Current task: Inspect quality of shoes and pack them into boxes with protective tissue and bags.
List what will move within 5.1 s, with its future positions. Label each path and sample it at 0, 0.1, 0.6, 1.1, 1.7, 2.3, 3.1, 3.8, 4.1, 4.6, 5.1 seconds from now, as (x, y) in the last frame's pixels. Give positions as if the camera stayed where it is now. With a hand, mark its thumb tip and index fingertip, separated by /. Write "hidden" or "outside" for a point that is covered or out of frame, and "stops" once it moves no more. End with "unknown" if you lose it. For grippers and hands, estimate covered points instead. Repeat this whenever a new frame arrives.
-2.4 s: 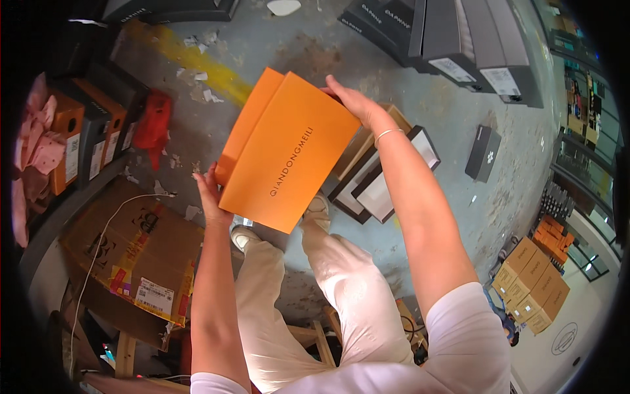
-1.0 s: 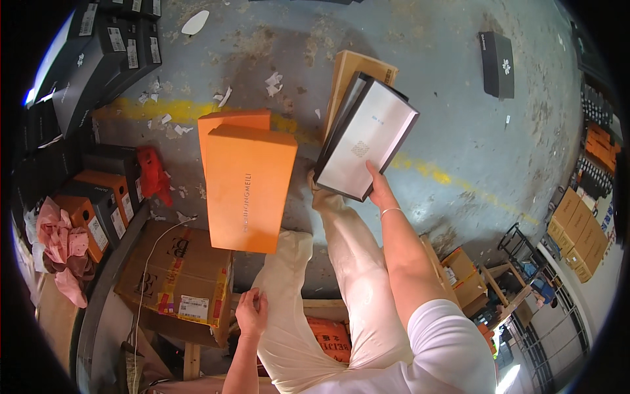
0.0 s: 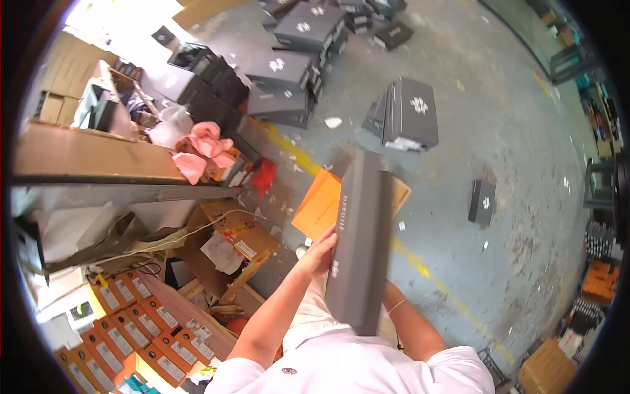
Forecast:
dark shoebox lid with white lining: (372, 251) (335, 252) (273, 322) (259, 338) (280, 349) (264, 348) outside outside outside outside outside
grey shoebox lid with green sticker: (346, 236) (281, 223) (226, 322) (265, 350) (260, 354) (277, 378) (278, 386) outside outside outside outside
left hand: (333, 235)/(345, 231) (301, 243)/(316, 232) (231, 327)/(239, 308) (258, 366)/(244, 353) (268, 356)/(269, 341) (273, 371)/(273, 352) (271, 386)/(265, 369) outside outside outside outside
right hand: (353, 274)/(342, 271) (357, 270)/(354, 266) (322, 299)/(317, 283) (294, 318)/(284, 302) (292, 340)/(290, 334) (312, 353)/(318, 347) outside outside outside outside outside

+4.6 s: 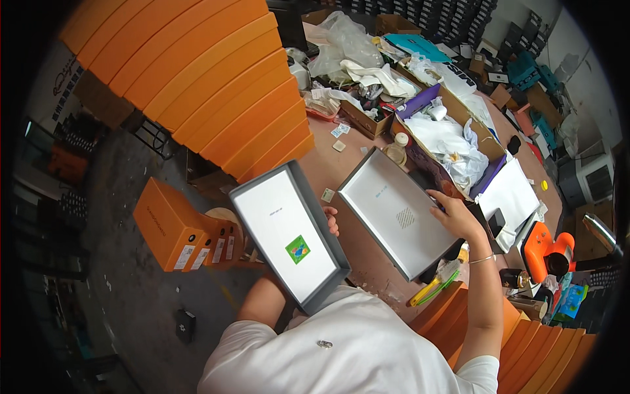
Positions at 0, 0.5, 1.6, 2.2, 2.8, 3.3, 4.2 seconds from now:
dark shoebox lid with white lining: (399, 213) (398, 240) (579, 58) hidden hidden hidden hidden
grey shoebox lid with green sticker: (289, 236) (322, 229) (317, 222) (316, 221) (395, 227) (365, 340) (371, 320)
left hand: (307, 206)/(333, 212) (336, 234)/(327, 219) (330, 249)/(332, 234) (332, 241)/(332, 232) (351, 249)/(368, 250) (366, 321)/(385, 314) (368, 317)/(372, 313)
right hand: (433, 210)/(431, 191) (424, 232)/(420, 220) (548, 99)/(540, 95) (425, 190)/(421, 181) (416, 259)/(442, 245) (366, 366)/(393, 353) (428, 342)/(432, 341)

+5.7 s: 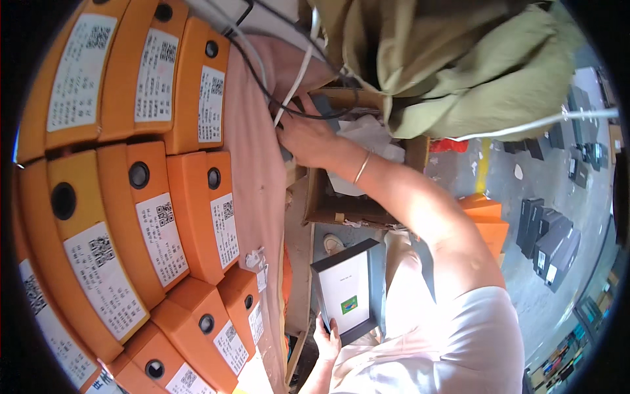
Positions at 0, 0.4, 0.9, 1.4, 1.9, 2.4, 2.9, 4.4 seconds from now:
grey shoebox lid with green sticker: (346, 293) (324, 297) (330, 282) (308, 233) (325, 222) (344, 244) (338, 284) (295, 258)
grey shoebox lid with white lining: (317, 113) (296, 120) (370, 177) (352, 272) (345, 278) (332, 301) (321, 320) (282, 239)
black shoebox lid with white logo: hidden hidden (429, 159) (383, 189) (383, 189) (383, 189) (362, 166) (372, 292)
left hand: (332, 321)/(327, 313) (317, 325)/(314, 319) (318, 307)/(318, 303) (326, 290)/(323, 288) (338, 300)/(320, 286) (321, 324)/(319, 307) (309, 335)/(314, 328) (273, 252)/(251, 254)
right hand: (290, 145)/(273, 121) (311, 130)/(320, 84) (430, 210)/(435, 191) (398, 299)/(402, 285) (384, 310)/(395, 299) (368, 150)/(378, 132) (363, 131)/(375, 124) (387, 344)/(380, 337)

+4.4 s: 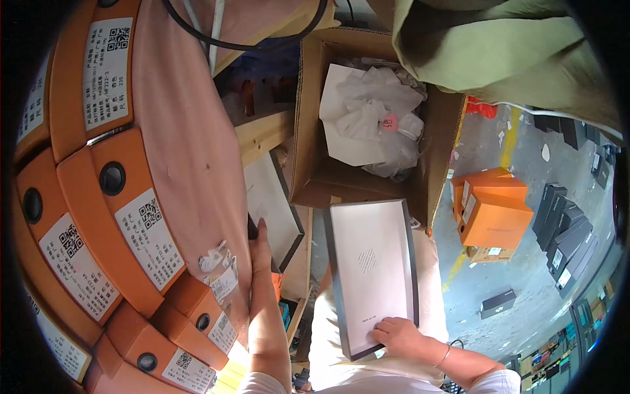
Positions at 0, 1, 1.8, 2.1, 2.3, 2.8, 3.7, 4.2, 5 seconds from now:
black shoebox lid with white logo: (372, 276) (366, 267) (280, 237) (267, 214) (260, 198) (281, 214) hidden hidden hidden
left hand: (259, 226)/(237, 226) (279, 215)/(260, 202) (256, 265)/(246, 261) (246, 249)/(237, 243) (236, 227)/(226, 222) (249, 226)/(237, 219) (344, 282)/(337, 266) (338, 374)/(326, 361) outside
right hand: (382, 343)/(374, 335) (371, 336)/(369, 332) (398, 316)/(399, 304) (401, 308)/(403, 299) (403, 307)/(405, 299) (403, 304)/(404, 296) (413, 287)/(415, 283) (327, 365)/(322, 353) unknown

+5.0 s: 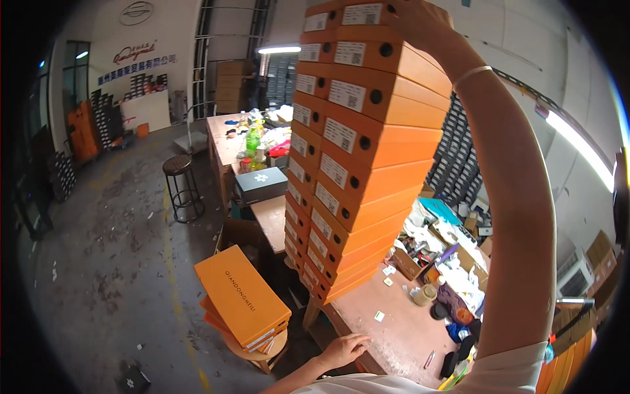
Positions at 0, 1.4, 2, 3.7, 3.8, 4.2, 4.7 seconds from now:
orange shoebox with hinged lid: (379, 18) (390, 337) (407, 324) (401, 312) stops
black heeled sandal: hidden hidden hidden hidden hidden (422, 305) (438, 315)
white translucent shoe bag: hidden hidden (413, 326) (409, 328) (406, 327) (418, 311) (401, 322)
left hand: (366, 346)/(369, 336) (378, 330)/(372, 332) (385, 295)/(380, 288) (377, 337)/(384, 333) (375, 339)/(382, 334) (402, 317)/(403, 324) (383, 309)/(385, 309)
right hand: (387, 16)/outside (388, 380)/(390, 375) (381, 337)/(386, 329) (399, 322)/(405, 317) (405, 325)/(414, 316) (424, 323)/(426, 319) (452, 314)/(449, 312)

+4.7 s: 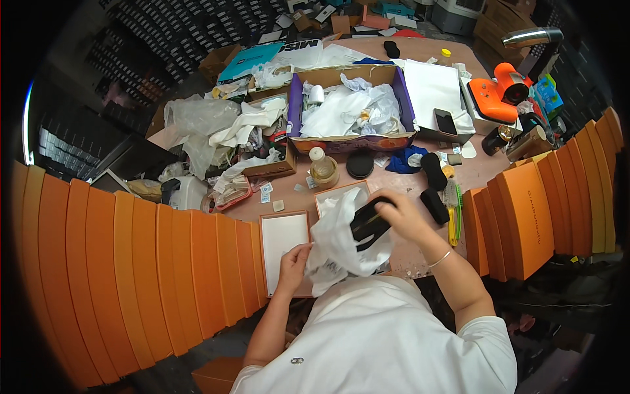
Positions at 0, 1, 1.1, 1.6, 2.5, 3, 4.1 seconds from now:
black heeled sandal: (366, 225) (353, 250) (349, 240) (349, 217) (303, 194) (298, 212) (332, 234)
white translucent shoe bag: (340, 241) (271, 225) stops
yellow brush: (452, 219) (452, 219) (452, 219) (446, 212) (420, 201) (396, 190) (373, 177)
green brush: (460, 210) (460, 210) (460, 210) (453, 199) (456, 206) stops
left hand: (309, 255)/(311, 248) (331, 253)/(345, 243) (333, 245)/(355, 232) (336, 210)/(350, 215) (299, 198)/(307, 183) (283, 205)/(294, 194) (312, 235)/(312, 227)
right hand: (382, 205)/(376, 200) (399, 196)/(388, 200) (405, 193)/(397, 193) (442, 220)/(447, 219) (431, 223)/(421, 205) (405, 216)/(390, 201) (384, 206)/(380, 190)

